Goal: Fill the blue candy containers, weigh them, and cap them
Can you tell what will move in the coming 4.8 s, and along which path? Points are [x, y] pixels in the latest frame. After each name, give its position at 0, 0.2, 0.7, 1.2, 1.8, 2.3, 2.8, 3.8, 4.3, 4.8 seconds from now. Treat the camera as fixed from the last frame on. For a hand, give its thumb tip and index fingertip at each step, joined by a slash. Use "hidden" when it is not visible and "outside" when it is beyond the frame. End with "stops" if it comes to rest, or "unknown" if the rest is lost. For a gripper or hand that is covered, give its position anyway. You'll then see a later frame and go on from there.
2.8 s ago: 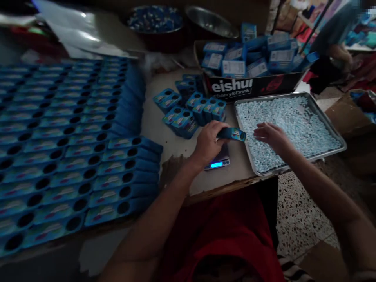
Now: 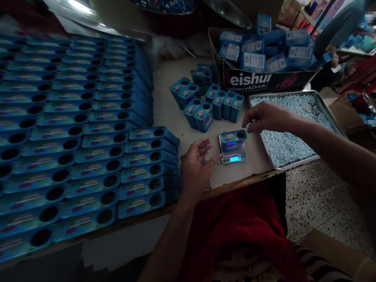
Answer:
blue candy container: [234, 139] [234, 139] [234, 139] [234, 139] [219, 120] [165, 119] [165, 132] [149, 122] stops
blue candy container: [203, 116] [203, 116] [203, 116] [203, 116] [204, 117] [205, 119] [234, 141] stops
left hand: [220, 154]/[208, 140] [221, 156]/[209, 141] [219, 157]/[207, 142] [227, 161]/[216, 140] [221, 129]/[224, 112] [172, 124]/[178, 111] [180, 130]/[174, 114] [218, 163]/[214, 147] [221, 160]/[213, 143] [219, 160]/[209, 144]
right hand: [245, 132]/[242, 129] [240, 135]/[236, 132] [239, 129]/[244, 125] [279, 131]/[279, 128] [261, 117]/[257, 114] [211, 114]/[214, 116] [242, 139]/[244, 135] [285, 123]/[285, 121] unknown

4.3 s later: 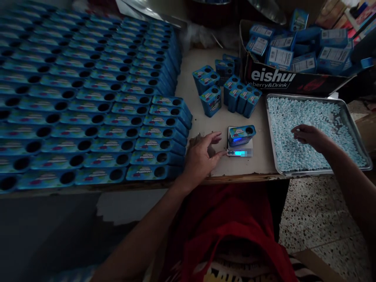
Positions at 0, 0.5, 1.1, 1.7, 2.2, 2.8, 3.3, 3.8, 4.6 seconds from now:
left hand: [226, 152]/[222, 134] [223, 151]/[217, 134] [218, 153]/[216, 138] [235, 144]/[236, 127] [250, 140]/[253, 132] [217, 142]/[221, 130] [231, 143]/[232, 119] [232, 143]/[235, 125] [215, 135]/[221, 112]

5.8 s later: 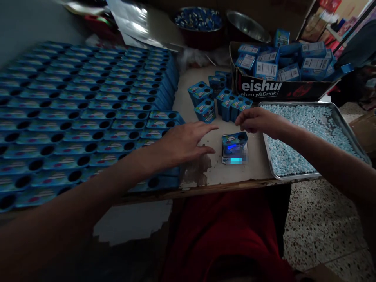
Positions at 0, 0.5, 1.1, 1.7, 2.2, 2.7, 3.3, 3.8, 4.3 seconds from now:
blue candy container: [234, 142] [234, 142] [234, 142] [234, 142] [244, 135] [278, 134] [259, 130] [235, 141] [234, 144]
left hand: [214, 147]/[218, 127] [210, 144]/[210, 131] [211, 142]/[213, 130] [216, 146]/[223, 126] [247, 141]/[242, 131] [283, 139]/[277, 129] [263, 134]/[256, 124] [235, 152]/[230, 133] [217, 147]/[215, 131]
right hand: [238, 128]/[234, 128] [238, 139]/[227, 140] [285, 148]/[285, 145] [282, 136]/[287, 138] [288, 119]/[290, 124] [302, 105]/[301, 107] [295, 125]/[295, 124] [271, 142]/[269, 141] unknown

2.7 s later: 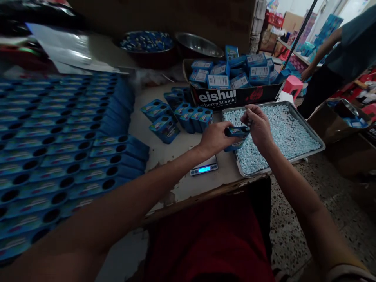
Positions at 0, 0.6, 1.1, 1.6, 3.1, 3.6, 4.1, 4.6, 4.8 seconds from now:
blue candy container: [236, 136] [214, 136] [196, 151] [185, 154] [228, 140] [221, 139] [144, 115] [118, 120] [119, 132]
blue candy container: [164, 128] [164, 128] [164, 128] [164, 128] [164, 128] [164, 128] [163, 129] [162, 129] [171, 135]
left hand: [241, 139]/[235, 132] [219, 139]/[213, 130] [196, 162]/[190, 144] [164, 161]/[161, 146] [222, 141]/[227, 134] [225, 144]/[218, 134] [151, 115]/[137, 99] [121, 124]/[118, 112] [120, 135]/[122, 125]
right hand: [245, 106]/[247, 108] [251, 124]/[253, 124] [239, 144]/[237, 144] unknown

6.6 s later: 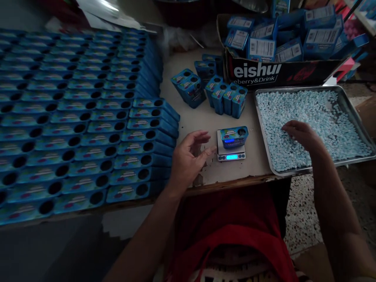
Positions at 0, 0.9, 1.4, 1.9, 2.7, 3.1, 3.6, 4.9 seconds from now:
blue candy container: [234, 137] [278, 126] [238, 130] [233, 138] [233, 138] [233, 138] [240, 133] [233, 126]
left hand: [216, 147]/[208, 133] [271, 120]/[281, 119] [244, 135]/[234, 125] [218, 152]/[208, 133] [211, 113]/[207, 106] [211, 111]/[212, 107] [238, 135]/[235, 126] [237, 132]/[224, 119]

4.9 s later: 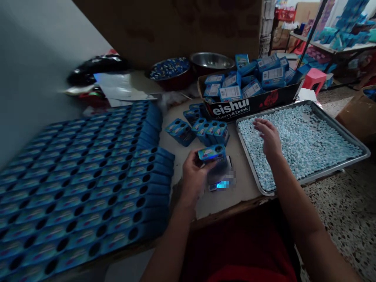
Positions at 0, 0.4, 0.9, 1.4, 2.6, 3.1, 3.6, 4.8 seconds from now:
blue candy container: [212, 156] [212, 164] [212, 164] [212, 164] [236, 135] [214, 158] [212, 168] [216, 170]
blue candy container: [222, 133] [222, 133] [222, 133] [222, 133] [222, 133] [222, 133] [222, 133] [235, 142]
left hand: [218, 160]/[206, 151] [209, 175]/[190, 154] [184, 151]/[185, 151] [186, 148]/[191, 149] [228, 141]/[232, 131] [220, 162]/[211, 155] [185, 158]/[181, 148] [217, 172]/[210, 160]
right hand: [257, 122]/[256, 120] [255, 122]/[255, 124] [253, 141]/[254, 136] [258, 138]/[257, 135] [252, 128]/[250, 129] [266, 116]/[260, 118] [240, 129]/[235, 121] [240, 142]/[242, 140]

